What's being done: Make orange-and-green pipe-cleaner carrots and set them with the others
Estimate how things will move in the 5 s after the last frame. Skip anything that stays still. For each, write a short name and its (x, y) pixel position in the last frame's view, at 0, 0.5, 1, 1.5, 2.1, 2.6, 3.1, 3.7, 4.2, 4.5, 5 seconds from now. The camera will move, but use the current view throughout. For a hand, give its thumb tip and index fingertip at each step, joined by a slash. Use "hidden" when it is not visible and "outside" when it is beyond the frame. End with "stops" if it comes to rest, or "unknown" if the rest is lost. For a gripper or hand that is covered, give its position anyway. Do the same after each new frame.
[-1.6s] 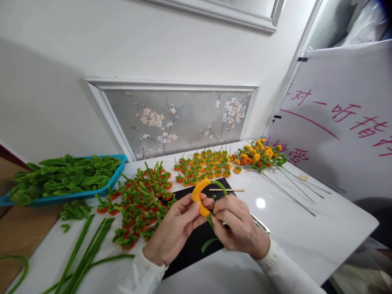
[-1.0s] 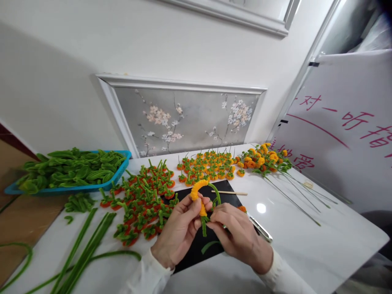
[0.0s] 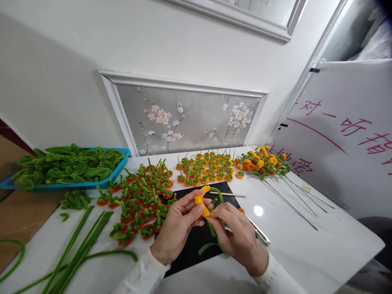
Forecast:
yellow-orange pipe-cleaner coil with green stem: (201, 200) (201, 200) (199, 198) (201, 198) (200, 197) (202, 196) (201, 198) (201, 200) (205, 200) (209, 207) (215, 215)
left hand: (205, 206)/(204, 192) (205, 206)/(205, 192) (203, 204)/(200, 189) (204, 205)/(201, 190) (204, 204)/(196, 198) (204, 206)/(199, 201) (200, 201)/(198, 198) (200, 201)/(198, 200) (201, 203)/(200, 202) (206, 205)/(206, 204) (212, 213)/(214, 211)
right hand: (213, 221)/(209, 216) (213, 217)/(207, 213) (212, 216)/(206, 213) (214, 216)/(209, 217) (213, 214)/(210, 216) (214, 215)/(210, 216) (211, 218)/(205, 216) (208, 218)/(205, 212) (208, 221)/(200, 219) (216, 206)/(212, 202) (215, 202)/(213, 208)

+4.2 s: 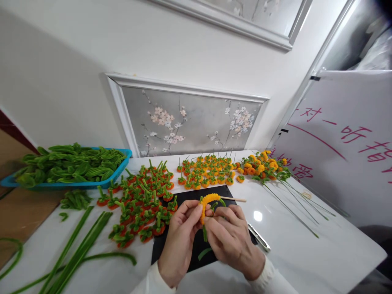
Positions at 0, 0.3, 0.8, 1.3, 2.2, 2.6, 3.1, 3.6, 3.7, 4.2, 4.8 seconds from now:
yellow-orange pipe-cleaner coil with green stem: (206, 203) (211, 210) (216, 219) (212, 218) (207, 222) (202, 217) (198, 228) (191, 222) (194, 227) (199, 224) (198, 211)
small orange pipe-cleaner carrot with green top: hidden (221, 222) (221, 222) (221, 222) (221, 222) (221, 222) (221, 222) (221, 222) (221, 222) (217, 220) (217, 210)
small orange pipe-cleaner carrot with green top: hidden hidden hidden (240, 231) (240, 231) (240, 231) (240, 231) (240, 231) (240, 231) (240, 224) (240, 216)
left hand: (203, 206)/(202, 205) (207, 208)/(208, 207) (214, 216)/(215, 215) (211, 211)/(213, 205) (209, 209)/(214, 206) (206, 208)/(209, 205) (202, 225)/(209, 214) (197, 231)/(202, 213) (199, 238)/(205, 219) (204, 232)/(209, 215) (205, 218)/(206, 203)
right hand: (210, 225)/(201, 222) (218, 210)/(214, 206) (216, 205)/(214, 211) (233, 194)/(231, 198) (214, 207)/(216, 211) (222, 202)/(222, 207) (211, 220)/(206, 220) (229, 201)/(224, 198) (236, 203)/(231, 196) (224, 211)/(219, 215) (235, 202)/(233, 199)

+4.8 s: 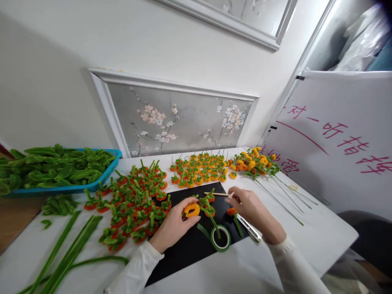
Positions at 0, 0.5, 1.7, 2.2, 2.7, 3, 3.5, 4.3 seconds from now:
yellow-orange pipe-cleaner coil with green stem: (192, 211) (206, 218) (198, 202) (204, 202) (203, 205) (199, 210) (204, 213) (199, 207)
thin wooden stick: (222, 194) (224, 193) (226, 183) stops
small orange pipe-cleaner carrot with green top: (232, 212) (224, 201) hidden hidden hidden hidden hidden hidden
left hand: (199, 216)/(199, 202) (211, 225)/(215, 213) (193, 201)/(195, 200) (194, 204)/(195, 198) (190, 197)/(201, 206) (205, 219)/(210, 207) (205, 227)/(207, 212) (202, 210)/(205, 198)
right hand: (227, 199)/(225, 196) (233, 197)/(225, 195) (208, 200)/(208, 205) (219, 193)/(217, 201) (215, 197)/(214, 204) (210, 201)/(205, 203) (214, 199)/(210, 204) (213, 202)/(210, 209)

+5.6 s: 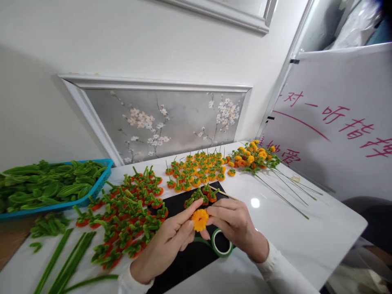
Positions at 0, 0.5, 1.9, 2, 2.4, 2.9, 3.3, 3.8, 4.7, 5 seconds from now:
yellow-orange pipe-cleaner coil with green stem: (200, 220) (199, 221) (197, 224) (196, 222) (196, 221) (190, 210) (194, 216) (193, 216) (198, 222) (196, 224)
left hand: (195, 219)/(200, 199) (191, 215)/(200, 201) (200, 223)/(200, 215) (199, 221)/(198, 213) (199, 217)/(200, 211) (189, 208)/(187, 202) (191, 215)/(190, 208) (194, 217)/(194, 207) (199, 225)/(201, 213) (197, 225)/(203, 214)
right hand: (207, 218)/(204, 218) (207, 221)/(202, 216) (211, 213)/(202, 218) (211, 215)/(200, 222) (210, 215)/(200, 220) (199, 223)/(197, 223) (202, 218)/(201, 225) (205, 215)/(198, 211) (204, 220)/(199, 224) (204, 221)/(197, 225)

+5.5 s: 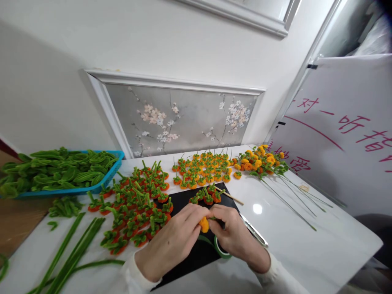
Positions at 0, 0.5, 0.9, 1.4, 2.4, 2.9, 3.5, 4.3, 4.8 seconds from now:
yellow-orange pipe-cleaner coil with green stem: (204, 225) (201, 218) (202, 226) (205, 220) (204, 223) (208, 217) (207, 231) (204, 223) (200, 210)
left hand: (200, 224)/(216, 217) (206, 219)/(206, 212) (197, 225)/(214, 227) (207, 220)/(208, 212) (206, 221)/(204, 213) (193, 202)/(203, 207) (202, 229)/(217, 229) (211, 227)/(212, 220) (204, 212)/(207, 211)
right hand: (210, 218)/(206, 227) (213, 218)/(204, 222) (208, 224)/(205, 231) (208, 218)/(206, 224) (214, 218)/(206, 224) (215, 215)/(210, 219) (215, 222)/(210, 230) (216, 208)/(209, 207) (209, 220)/(206, 222)

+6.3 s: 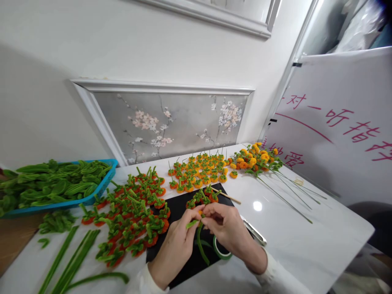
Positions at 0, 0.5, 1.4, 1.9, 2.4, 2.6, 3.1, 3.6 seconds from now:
yellow-orange pipe-cleaner coil with green stem: (199, 219) (198, 219) (196, 220) (199, 219) (199, 213) stops
left hand: (196, 220)/(203, 222) (195, 216)/(198, 219) (195, 216)/(196, 221) (196, 221)/(203, 225) (200, 215)/(196, 214) (197, 212)/(193, 212) (197, 212)/(197, 210) (197, 215)/(197, 214)
right hand: (205, 219)/(203, 220) (203, 214)/(202, 215) (207, 215)/(203, 216) (207, 215)/(202, 223) (211, 205)/(210, 207) (201, 219)/(205, 213) (205, 221)/(203, 218) (202, 216)/(201, 215)

